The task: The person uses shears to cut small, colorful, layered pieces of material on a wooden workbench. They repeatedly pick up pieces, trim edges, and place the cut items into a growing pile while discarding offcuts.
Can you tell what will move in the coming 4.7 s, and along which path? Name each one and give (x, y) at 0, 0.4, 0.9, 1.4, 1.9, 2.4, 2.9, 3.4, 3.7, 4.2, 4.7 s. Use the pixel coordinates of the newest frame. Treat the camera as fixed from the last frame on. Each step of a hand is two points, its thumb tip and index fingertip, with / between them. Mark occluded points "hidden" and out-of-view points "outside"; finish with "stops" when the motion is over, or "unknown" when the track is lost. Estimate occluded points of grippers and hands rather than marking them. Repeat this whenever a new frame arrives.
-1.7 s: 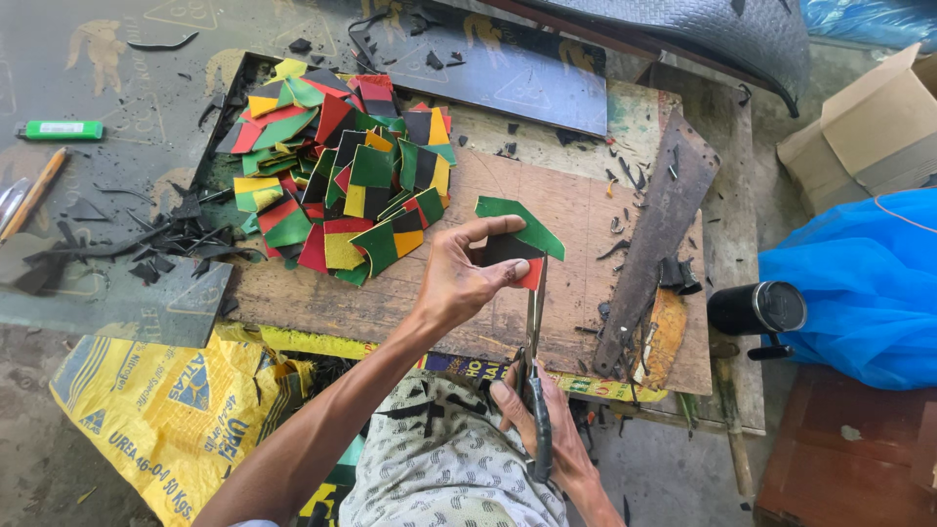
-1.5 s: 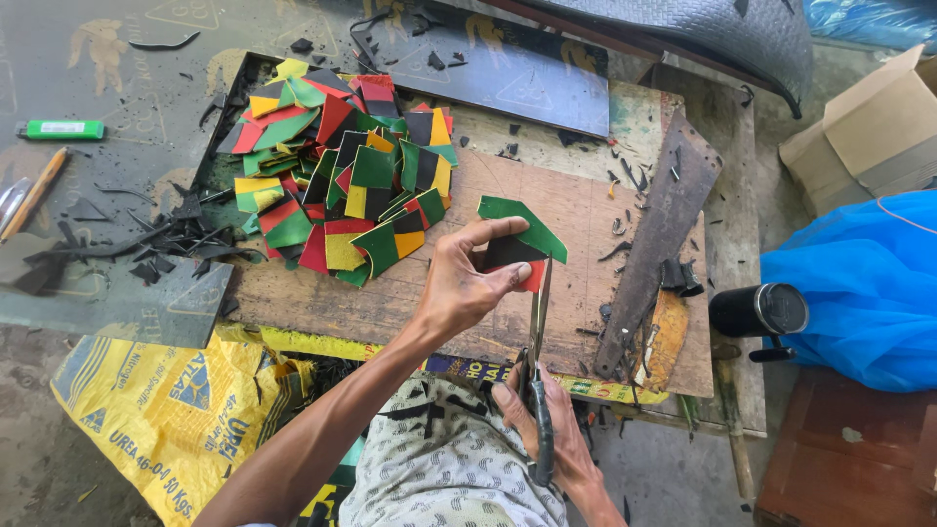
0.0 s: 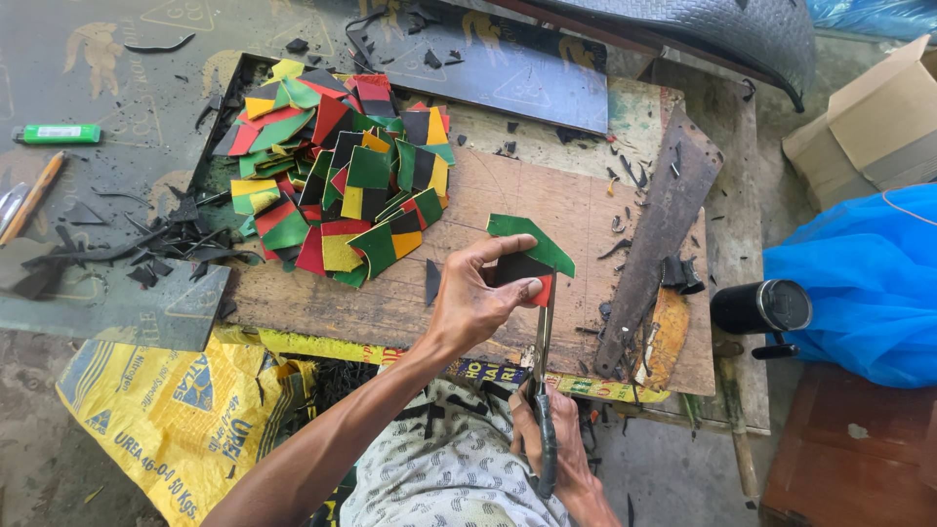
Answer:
black-handled metal shears: (540, 381) (539, 387) (539, 388) (539, 389) (538, 397) (552, 384) (553, 387) (547, 385) (554, 372) (604, 273) (604, 280)
green, black and red striped piece: (527, 262) (528, 267) (528, 270) (529, 273) (526, 282) (539, 296) (540, 299) (534, 295) (544, 288) (493, 282) (403, 291)
left hand: (538, 286)/(533, 241) (539, 292)/(534, 247) (538, 294)/(534, 250) (539, 296)/(536, 252) (537, 298)/(541, 260) (552, 314)/(555, 272) (551, 316)/(554, 275) (547, 314)/(552, 274) (556, 305)/(562, 266) (508, 293)/(508, 259) (413, 299)/(413, 269)
right hand: (512, 398)/(519, 412) (514, 405)/(519, 412) (518, 412)/(521, 423) (517, 411)/(519, 428) (516, 414)/(518, 429) (527, 406)/(529, 412) (527, 410)/(530, 417) (521, 401)/(525, 419) (526, 382)/(532, 406) (608, 301)/(630, 288) (686, 323)/(703, 324)

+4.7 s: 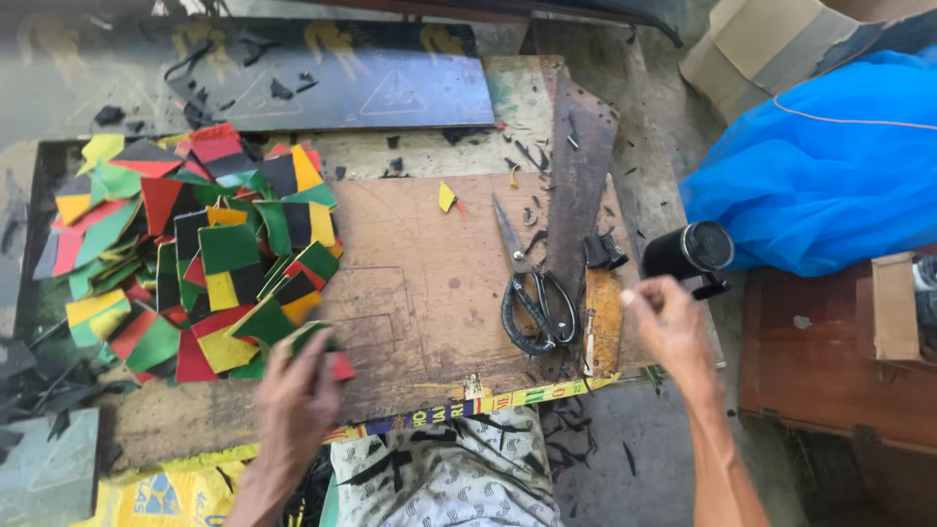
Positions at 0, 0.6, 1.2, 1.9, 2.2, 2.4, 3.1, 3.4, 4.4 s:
green, black and red striped piece: (319, 351) (286, 393) (317, 430) (425, 301) (424, 293) (424, 293) (420, 292) (419, 289) (428, 298)
orange-brown rectangular block: (603, 322) (664, 257) (431, 292) stops
left hand: (333, 356)/(324, 324) (305, 397)/(294, 366) (320, 439)/(302, 414) (421, 309)/(420, 270) (419, 308)/(413, 272) (420, 308)/(410, 270) (411, 306)/(406, 268) (414, 306)/(409, 267) (416, 289)/(432, 264)
right hand: (619, 289)/(637, 283) (637, 290)/(638, 273) (470, 384)/(464, 377) (476, 332)/(477, 297) (520, 373)/(512, 355) (520, 368)/(517, 348) (463, 313)/(462, 261) (507, 336)/(514, 306) (536, 370)/(542, 340)

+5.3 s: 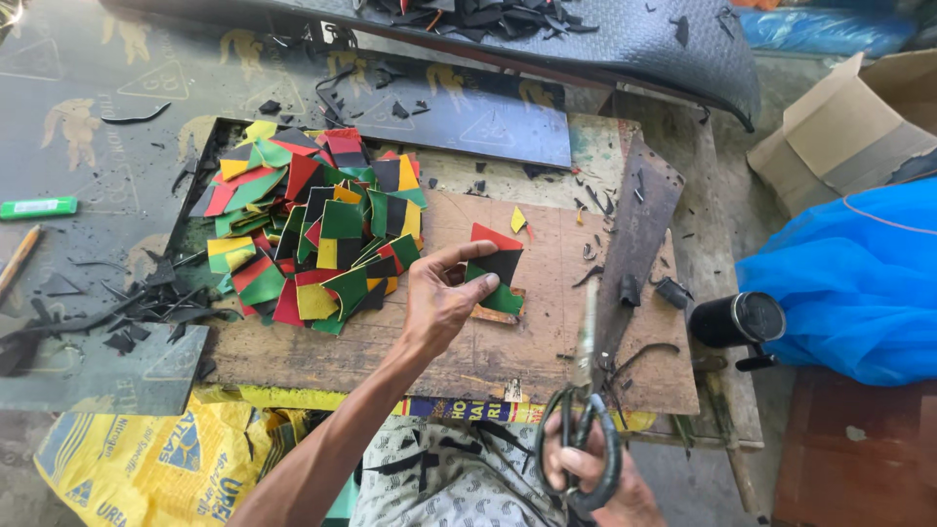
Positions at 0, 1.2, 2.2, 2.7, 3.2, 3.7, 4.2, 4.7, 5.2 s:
black-handled metal shears: (581, 395) (519, 425) (533, 422) (538, 423) (539, 423) (537, 426) (531, 429) (552, 419) (552, 422)
green, black and red striped piece: (495, 268) (494, 307) (508, 305) (512, 308) (516, 311) (516, 315) (516, 318) (535, 337) (539, 345)
left hand: (494, 282)/(492, 249) (508, 326)/(506, 277) (521, 321)/(522, 275) (524, 320)/(528, 276) (529, 323)/(530, 278) (529, 327)/(533, 285) (529, 330)/(533, 289) (548, 350)/(552, 307) (549, 355)/(553, 314)
right hand: (568, 462)/(554, 433) (487, 443)/(502, 435) (502, 434)/(514, 439) (517, 443)/(523, 446) (518, 447)/(523, 454) (516, 445)/(520, 453) (512, 443)/(516, 454) (526, 427)/(528, 430) (531, 438)/(530, 446)

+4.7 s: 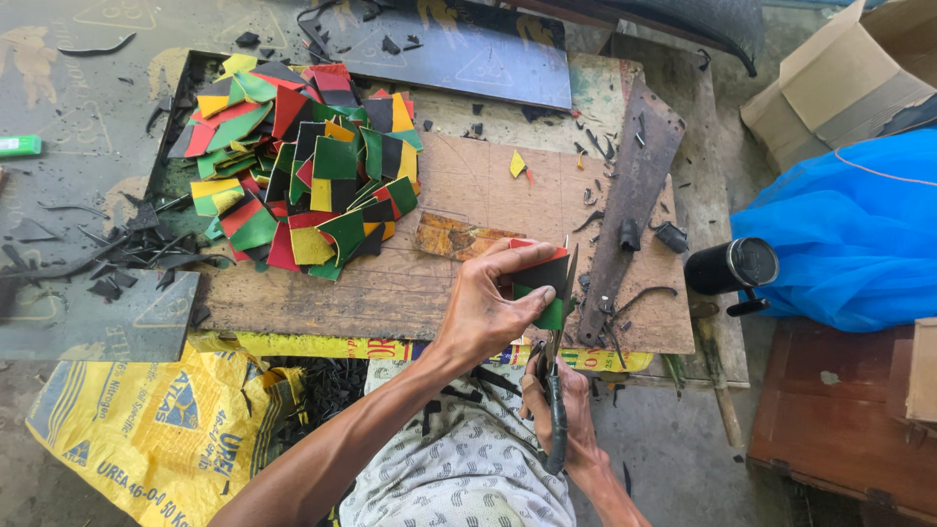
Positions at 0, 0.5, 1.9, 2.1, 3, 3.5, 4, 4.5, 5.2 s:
black-handled metal shears: (552, 366) (552, 369) (604, 337) (591, 321) (581, 291) (586, 294) (586, 294) (586, 294) (595, 312)
green, black and red striped piece: (539, 283) (542, 292) (568, 266) (477, 256) (474, 252) (474, 252) (476, 260) (494, 170) (494, 170)
orange-brown rectangular block: (468, 242) (468, 242) (468, 242) (468, 242) (468, 242) (468, 242) (440, 228) (473, 294) (473, 294)
small yellow and green offcut: (517, 164) (517, 164) (517, 164) (517, 164) (517, 164) (516, 161) (584, 217) stops
left hand: (551, 296)/(557, 252) (551, 302)/(556, 260) (578, 283)/(582, 241) (473, 255)/(465, 234) (444, 288)/(434, 246) (442, 275)/(437, 251) (441, 262)/(426, 239) (411, 233)/(403, 199) (433, 187)/(419, 160)
right hand: (524, 375)/(526, 378) (529, 386)/(528, 395) (563, 347)/(564, 371) (572, 349)/(600, 350) (565, 309)/(583, 286) (498, 191)/(502, 162) (467, 293)/(472, 226) (494, 220)/(512, 180) (594, 360)/(620, 326)

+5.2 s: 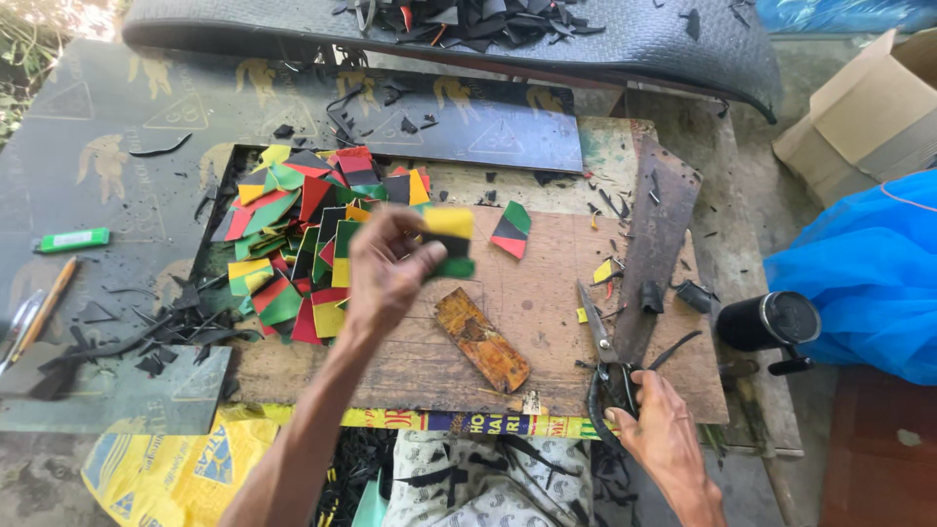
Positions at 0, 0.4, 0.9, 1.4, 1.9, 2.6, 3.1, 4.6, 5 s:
black-handled metal shears: (609, 366) (620, 378) (532, 462) (530, 442) (530, 436) (534, 428) (539, 428) (548, 435) (555, 427)
yellow, black and green striped piece: (447, 243) (479, 282) (486, 294) (508, 307) (510, 307) (513, 309) (515, 312) (529, 339) (534, 344)
left hand: (440, 250)/(426, 226) (491, 301)/(485, 264) (500, 318)/(490, 271) (522, 331)/(515, 281) (525, 329)/(516, 278) (526, 327)/(519, 281) (528, 329)/(519, 283) (541, 342)/(541, 308) (547, 350)/(546, 312)
right hand: (613, 411)/(639, 375) (625, 436)/(598, 404) (497, 485)/(512, 465) (496, 457)/(514, 440) (501, 441)/(520, 438) (511, 429)/(523, 438) (520, 440)/(528, 443) (523, 438)/(530, 444) (538, 441)/(539, 436)

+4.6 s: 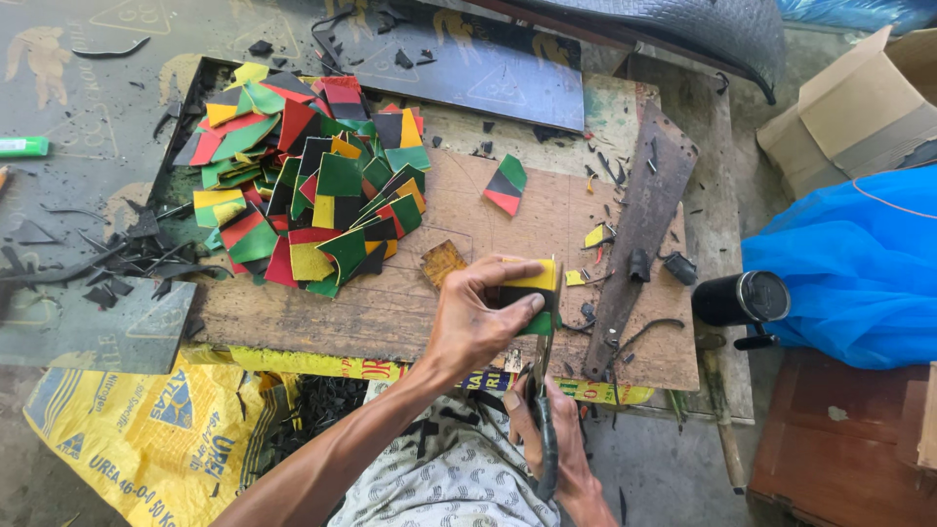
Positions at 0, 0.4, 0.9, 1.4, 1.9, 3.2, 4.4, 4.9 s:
black-handled metal shears: (540, 388) (547, 383) (548, 385) (545, 384) (556, 388) (615, 313) (551, 367) (556, 369)
yellow, black and green striped piece: (527, 296) (532, 301) (534, 301) (535, 301) (558, 314) (551, 278) (542, 250) (545, 256)
left hand: (539, 299)/(542, 266) (544, 308)/(547, 270) (544, 308)/(547, 271) (546, 309)/(551, 272) (568, 325)/(579, 289) (554, 295)/(547, 271) (552, 273)/(556, 225) (556, 278)/(559, 230)
right hand: (510, 395)/(515, 402) (522, 400)/(524, 396) (525, 402)/(527, 406) (521, 397)/(524, 413) (532, 392)/(529, 405) (568, 324)/(562, 322) (505, 391)/(523, 368) (510, 389)/(530, 392)

